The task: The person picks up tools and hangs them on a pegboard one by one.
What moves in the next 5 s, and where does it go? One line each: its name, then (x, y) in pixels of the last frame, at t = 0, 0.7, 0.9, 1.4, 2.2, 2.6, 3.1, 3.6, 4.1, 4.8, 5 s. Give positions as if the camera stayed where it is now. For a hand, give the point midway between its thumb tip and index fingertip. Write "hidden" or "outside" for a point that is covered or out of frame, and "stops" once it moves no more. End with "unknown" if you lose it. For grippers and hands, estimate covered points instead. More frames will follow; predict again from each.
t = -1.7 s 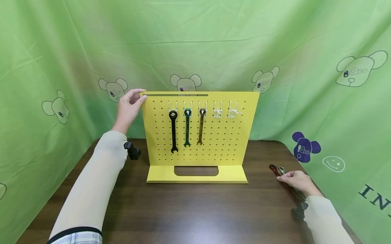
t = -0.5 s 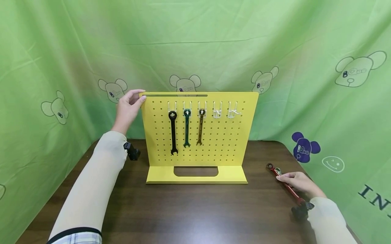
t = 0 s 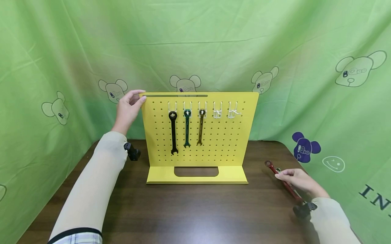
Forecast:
red combination wrench: (284, 182) (269, 168) (262, 162) (244, 148) (227, 137) (225, 137) (216, 133) (217, 132) stops
right hand: (286, 177) (274, 164) (266, 158) (251, 143) (234, 132) (232, 132) (227, 130) (227, 128) (231, 134) (253, 152) (264, 156)

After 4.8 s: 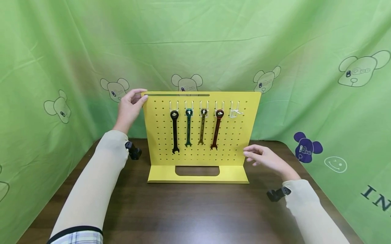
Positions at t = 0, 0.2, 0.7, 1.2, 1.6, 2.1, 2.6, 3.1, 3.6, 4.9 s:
silver combination wrench: (294, 188) (294, 188) (294, 188) (294, 188) (294, 188) (293, 188) (294, 187) (297, 189) (295, 187) (263, 145)
right hand: (255, 151) (265, 156) (287, 168) (298, 177) (299, 182) (298, 183) (298, 182) (300, 181) (299, 179) (271, 138)

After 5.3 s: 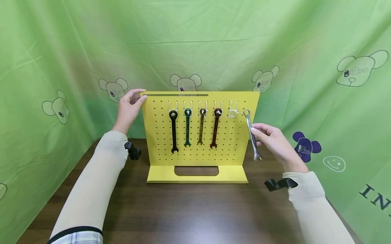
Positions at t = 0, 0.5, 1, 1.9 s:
silver combination wrench: (252, 136) (246, 135) (238, 134) hidden
right hand: (260, 129) (254, 129) (248, 129) unknown

